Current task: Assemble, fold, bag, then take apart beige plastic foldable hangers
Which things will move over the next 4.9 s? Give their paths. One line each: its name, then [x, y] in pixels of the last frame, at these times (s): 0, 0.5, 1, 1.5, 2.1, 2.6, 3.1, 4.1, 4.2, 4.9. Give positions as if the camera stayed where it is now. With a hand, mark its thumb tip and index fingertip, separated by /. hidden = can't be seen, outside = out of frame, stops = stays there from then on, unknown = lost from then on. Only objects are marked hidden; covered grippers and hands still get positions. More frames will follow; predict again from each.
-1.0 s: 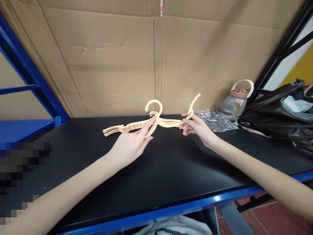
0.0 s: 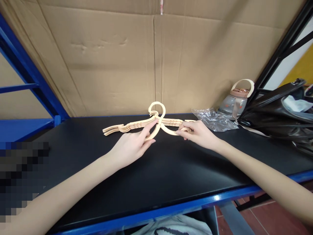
beige plastic foldable hanger: [160, 123] [165, 134] [163, 141] [164, 144] [157, 149] [161, 148] [162, 149] [159, 147] [159, 147] [118, 145]
left hand: [152, 139]/[156, 121] [156, 146]/[155, 142] [153, 152]/[151, 151] [146, 152]/[150, 153] [149, 140]/[154, 139] [158, 150]/[159, 148] [148, 149]/[162, 148] [158, 154]/[164, 138] [159, 154]/[163, 139] [116, 151]/[115, 147]
right hand: [176, 133]/[182, 137] [171, 147]/[166, 132] [170, 148]/[177, 147] [168, 150]/[162, 142] [171, 155]/[160, 147] [171, 144]/[168, 137] [170, 146]/[161, 140] [171, 146]/[160, 141] [171, 147]/[158, 143] [175, 134]/[168, 132]

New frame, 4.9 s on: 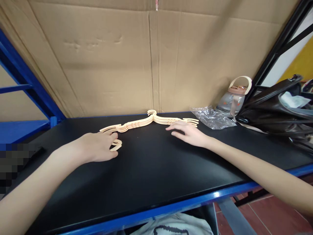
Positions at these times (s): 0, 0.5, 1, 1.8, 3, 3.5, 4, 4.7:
beige plastic foldable hanger: [114, 146] [95, 149] stops
beige plastic foldable hanger: [153, 116] [153, 116] [154, 118] [170, 137] [170, 142] [162, 142] [154, 138] [154, 139]
left hand: [114, 151]/[112, 147] [128, 126]/[128, 125] [130, 126]/[127, 127] [144, 139]/[140, 141] [157, 156]/[156, 145] [145, 153]/[155, 145] [144, 148]/[152, 141] [143, 148]/[151, 145]
right hand: [173, 133]/[166, 131] [179, 121]/[177, 120] [182, 121]/[184, 121] [181, 146]/[192, 143] [183, 149]/[189, 148] [176, 141]/[179, 140] [179, 149]/[184, 144] [182, 146]/[184, 145]

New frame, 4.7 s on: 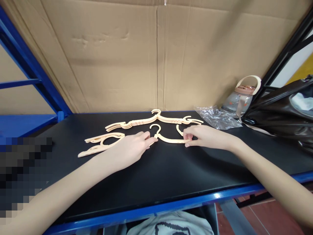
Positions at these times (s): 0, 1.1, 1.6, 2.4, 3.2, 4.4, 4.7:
beige plastic foldable hanger: [158, 136] [167, 146] [173, 157] [174, 153] [159, 149] [105, 141] [106, 141]
left hand: [147, 145]/[155, 142] [146, 145]/[163, 145] [156, 147]/[162, 139] [163, 165]/[169, 142] [163, 159]/[164, 140] [107, 142]/[116, 131] [109, 143]/[120, 132]
right hand: [186, 145]/[188, 143] [189, 137]/[183, 143] [176, 143]/[172, 144] [175, 145]/[166, 144] [173, 152]/[165, 146] unknown

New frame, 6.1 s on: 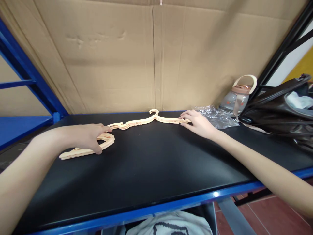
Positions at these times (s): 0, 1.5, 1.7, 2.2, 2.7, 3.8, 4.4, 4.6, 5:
beige plastic foldable hanger: [156, 116] [168, 111] [165, 117] [157, 132] [158, 136] [166, 135] [165, 133] [162, 134] [159, 137]
left hand: [99, 147]/[111, 131] [133, 129]/[126, 132] [136, 133]/[131, 136] [147, 148]/[135, 150] [150, 148]/[141, 150] unknown
right hand: [181, 123]/[178, 121] [180, 124]/[183, 126] [177, 130]/[185, 133] [173, 144]/[181, 143] [174, 146]/[179, 144] [182, 142]/[191, 141] [180, 142]/[191, 140] [176, 146]/[186, 144] [173, 151]/[179, 149]

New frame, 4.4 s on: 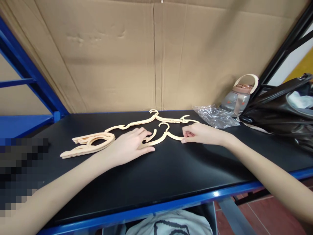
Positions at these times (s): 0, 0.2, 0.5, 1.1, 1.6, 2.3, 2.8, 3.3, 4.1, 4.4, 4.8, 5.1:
beige plastic foldable hanger: [166, 133] [163, 134] [160, 136] [156, 138] [157, 138] [158, 139] [158, 139] [156, 139] [156, 139] [156, 142] [156, 146] [157, 146]
left hand: [154, 147]/[151, 135] [156, 146]/[155, 140] [154, 144]/[151, 144] [148, 145]/[146, 145] [158, 154]/[165, 141] unknown
right hand: [181, 142]/[192, 140] [177, 146]/[187, 144] [174, 150]/[180, 148] [177, 142]/[177, 139] [181, 136]/[185, 135] [185, 137]/[187, 135] [180, 139]/[180, 137] [177, 148]/[173, 137] [180, 144]/[171, 142] [181, 143]/[172, 141] [181, 142]/[172, 142] [179, 140]/[169, 140]

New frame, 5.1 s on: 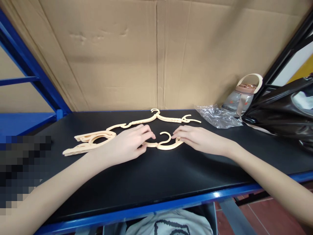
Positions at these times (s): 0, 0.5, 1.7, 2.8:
beige plastic foldable hanger: [158, 146] [157, 145] [163, 143] [161, 136]
left hand: [145, 143]/[154, 141] [146, 144]/[143, 149] [155, 148]/[159, 146] [160, 154]/[169, 151]
right hand: [180, 139]/[170, 139] [171, 154]/[161, 146] [174, 140]/[169, 133] [170, 151]/[163, 136]

